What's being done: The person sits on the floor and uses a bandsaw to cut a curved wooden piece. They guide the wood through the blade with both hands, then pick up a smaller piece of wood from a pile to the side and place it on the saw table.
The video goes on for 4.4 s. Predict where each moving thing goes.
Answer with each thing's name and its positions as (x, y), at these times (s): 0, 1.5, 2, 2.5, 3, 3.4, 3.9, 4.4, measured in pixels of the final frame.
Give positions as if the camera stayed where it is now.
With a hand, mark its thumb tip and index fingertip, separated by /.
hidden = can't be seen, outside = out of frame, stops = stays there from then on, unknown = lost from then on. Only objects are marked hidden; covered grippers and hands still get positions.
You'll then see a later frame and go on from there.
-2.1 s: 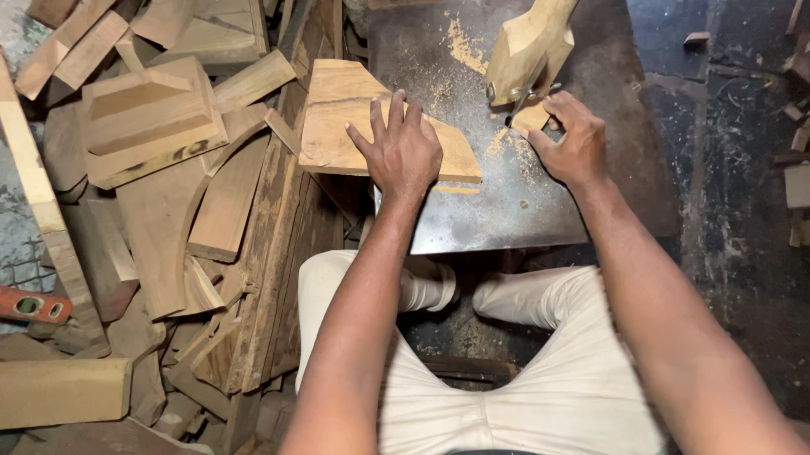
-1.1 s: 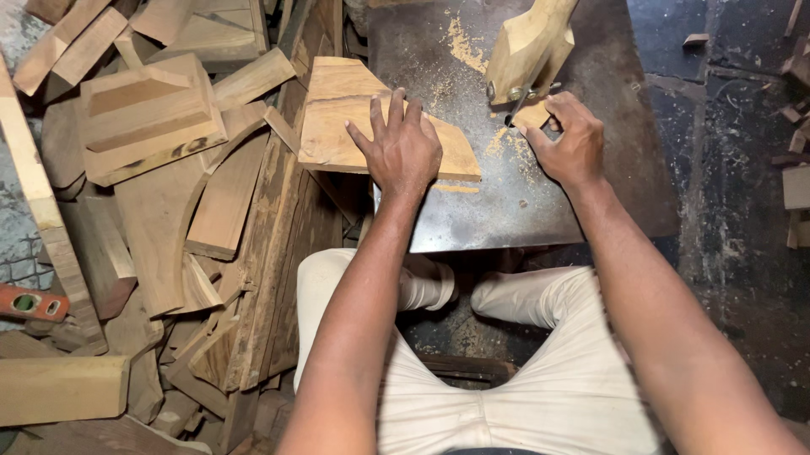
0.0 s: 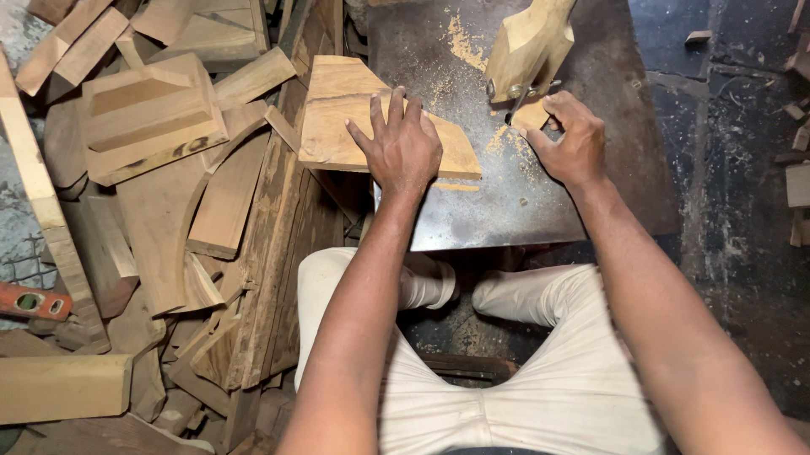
small wooden block: (529, 116) (528, 140) (528, 140) (528, 142) (525, 135) (523, 130) (524, 123) (526, 122)
right hand: (530, 128)/(543, 102) (529, 167)/(547, 134) (529, 170)/(547, 136) (528, 172)/(546, 138) (524, 162)/(539, 129) (521, 154)/(537, 121) (525, 143)/(538, 109) (529, 138)/(541, 105)

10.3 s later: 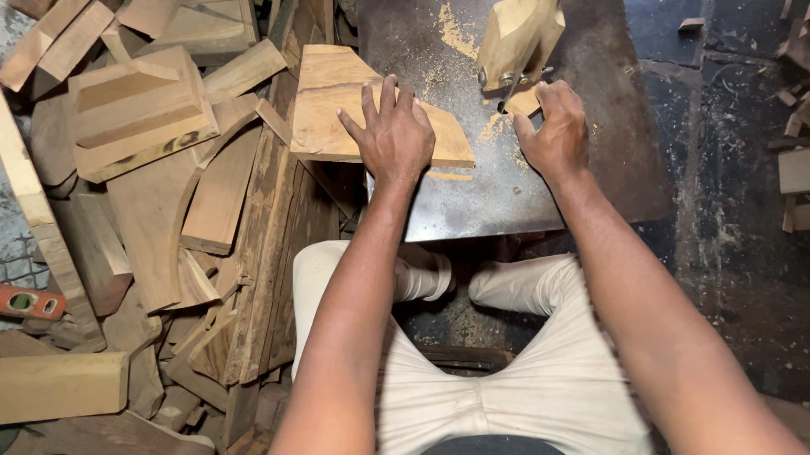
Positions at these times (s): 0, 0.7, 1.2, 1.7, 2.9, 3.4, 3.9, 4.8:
small wooden block: (523, 101) (523, 105) (524, 103) (523, 101) (523, 102) (523, 103) (525, 102) (635, 348)
large wooden board with a curved edge: (358, 110) (358, 111) (358, 111) (357, 109) (357, 110) (357, 110) (357, 109) (340, 116)
right hand: (518, 117)/(536, 90) (520, 125)/(539, 91) (520, 120)/(539, 90) (520, 120)/(538, 91) (521, 119)/(538, 91) (519, 119)/(536, 91) (520, 121)/(541, 90) (648, 353)/(648, 339)

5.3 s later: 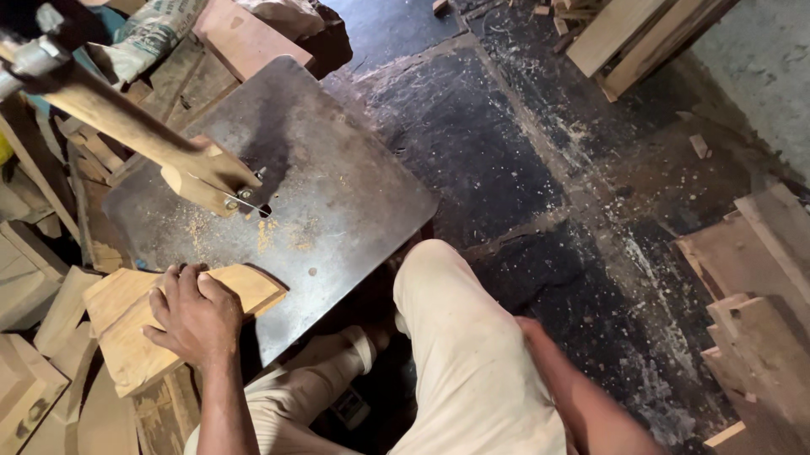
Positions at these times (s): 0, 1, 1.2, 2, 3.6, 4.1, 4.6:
large wooden board with a curved edge: (162, 322) (166, 321) (162, 329) (215, 309) hidden hidden (224, 284)
left hand: (204, 281)/(200, 267) (208, 281)/(201, 268) (204, 288)/(195, 276) (139, 403)/(123, 402) outside outside outside
right hand: (512, 307)/(510, 301) (501, 389)/(502, 379) (510, 344)/(515, 333) (473, 285)/(478, 271) unknown

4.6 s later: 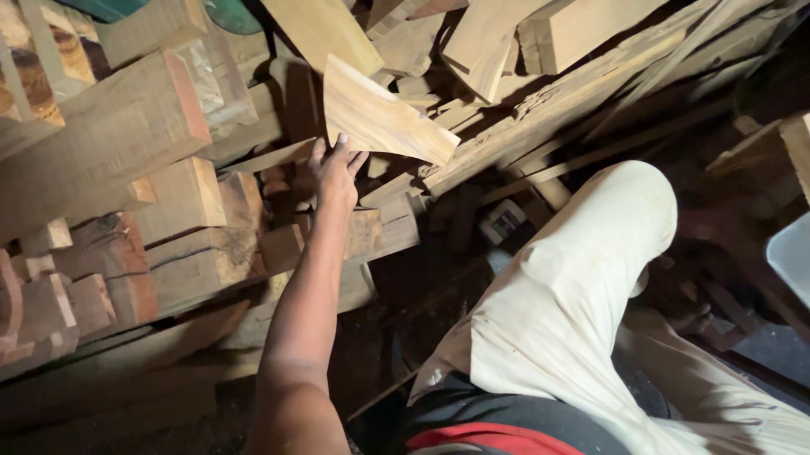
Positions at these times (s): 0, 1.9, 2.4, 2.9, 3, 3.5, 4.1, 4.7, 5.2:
large wooden board with a curved edge: (797, 149) hidden (803, 183) outside outside (675, 149) (491, 132) outside outside
curved wedge-shaped wooden offcut: (380, 116) (408, 132) (408, 132) (408, 132) (408, 132) (408, 132) (408, 132) (389, 138) (500, 113)
left hand: (344, 136)/(332, 132) (436, 291)/(429, 289) (437, 222)/(432, 223) (483, 113)/(472, 103) (467, 134)/(455, 122) (470, 166)/(461, 150) (519, 192)/(498, 201) (395, 121)/(411, 122) (546, 73)/(525, 20)

